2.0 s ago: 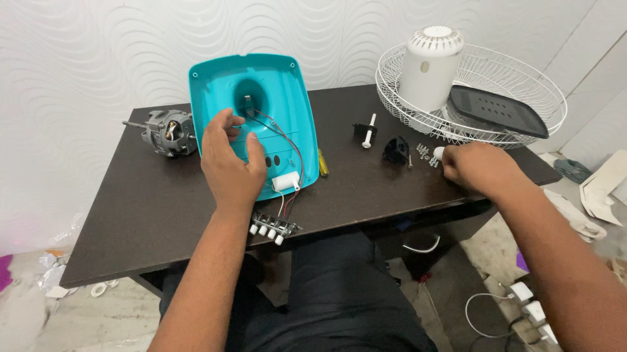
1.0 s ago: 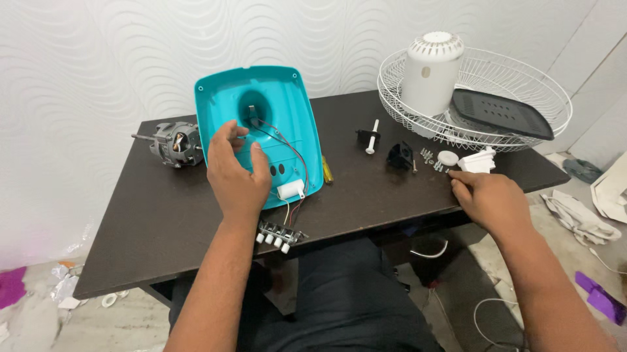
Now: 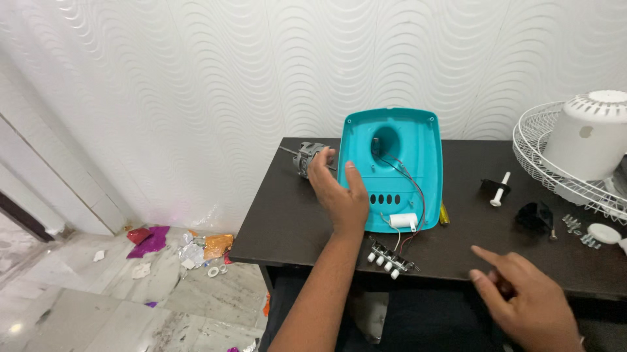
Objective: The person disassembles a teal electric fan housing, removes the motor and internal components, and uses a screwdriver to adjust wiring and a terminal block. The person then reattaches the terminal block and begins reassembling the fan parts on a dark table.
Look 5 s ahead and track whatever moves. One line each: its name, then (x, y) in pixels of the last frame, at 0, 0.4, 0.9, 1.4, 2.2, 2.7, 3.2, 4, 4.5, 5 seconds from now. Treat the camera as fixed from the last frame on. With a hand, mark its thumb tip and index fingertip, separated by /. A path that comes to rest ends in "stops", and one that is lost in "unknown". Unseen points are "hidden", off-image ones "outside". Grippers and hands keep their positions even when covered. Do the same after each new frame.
grey fan motor: (309, 158) (309, 158) (317, 155) (312, 161) (315, 164) (315, 165) (314, 164) (315, 169) (320, 173) (332, 181)
teal fan base housing: (391, 169) (391, 169) (397, 153) (399, 146) (394, 147) (394, 147) (394, 147) (409, 138) (419, 130) (417, 130)
switch block with four white buttons: (389, 259) (389, 259) (394, 223) (411, 199) (451, 201) stops
yellow-handled screwdriver: (444, 213) (444, 213) hidden hidden (446, 197) (449, 198) (384, 220) (383, 189) (408, 192) (377, 199)
left hand: (349, 164)/(329, 149) (293, 149)/(267, 150) (330, 162)/(300, 144) (322, 168)/(295, 154) (325, 170)/(297, 147) (325, 174)/(301, 148) (331, 169)/(300, 149) (329, 175)/(306, 145) (331, 166)/(315, 150) (335, 163)/(326, 156)
right hand: (472, 277)/(477, 250) (384, 284)/(394, 220) (391, 236)/(397, 198) (417, 205)/(418, 189) (439, 200)/(440, 197) (449, 201)/(445, 190) (382, 227)/(371, 219) (383, 199)/(378, 190) (409, 186)/(406, 175) (373, 203)/(376, 192)

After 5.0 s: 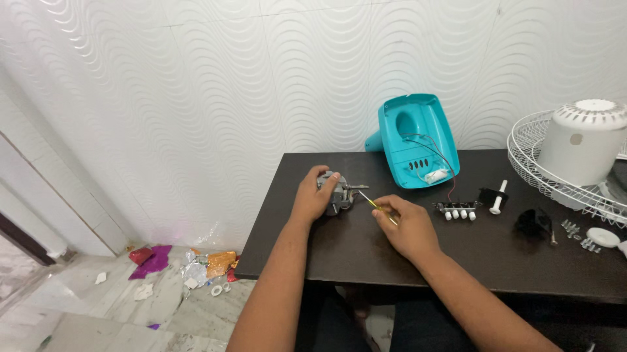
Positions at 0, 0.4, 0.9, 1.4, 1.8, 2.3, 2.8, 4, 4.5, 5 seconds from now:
grey fan motor: (335, 193) (347, 197) (347, 200) (347, 201) (347, 201) (346, 201) (346, 202) stops
yellow-handled screwdriver: (380, 209) (384, 205) (382, 206) (381, 206) (380, 205) (377, 201) (373, 205) (374, 204) (376, 209) (364, 218)
left hand: (337, 175)/(327, 168) (350, 180)/(337, 178) (350, 181)/(339, 178) (349, 181)/(339, 179) (350, 183)/(341, 179) (350, 185)/(341, 179) (349, 185)/(341, 180) (344, 187)/(347, 180) (329, 184)/(338, 179) (339, 183)/(341, 182)
right hand: (376, 213)/(378, 202) (379, 204)/(377, 196) (376, 206)/(374, 197) (375, 204)/(373, 194) (377, 205)/(374, 195) (381, 202)/(372, 204) (371, 208)/(370, 198) (374, 204)/(372, 198) (381, 209)/(379, 201) (360, 221)/(358, 209)

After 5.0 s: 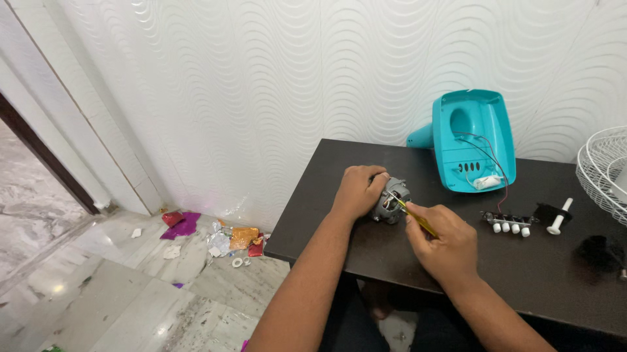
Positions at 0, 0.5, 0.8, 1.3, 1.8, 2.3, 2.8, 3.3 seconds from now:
left hand: (386, 174)/(386, 173) (386, 173)/(386, 175) (387, 173)/(388, 178) (387, 174)/(385, 184) (388, 174)/(384, 182) (389, 177)/(381, 185) (395, 178)/(384, 183) (399, 181)/(388, 186)
right hand: (409, 218)/(408, 204) (411, 210)/(415, 203) (417, 208)/(418, 206) (414, 210)/(417, 207) (412, 212)/(418, 205) (416, 216)/(416, 208) (426, 218)/(408, 233) (425, 216)/(412, 224)

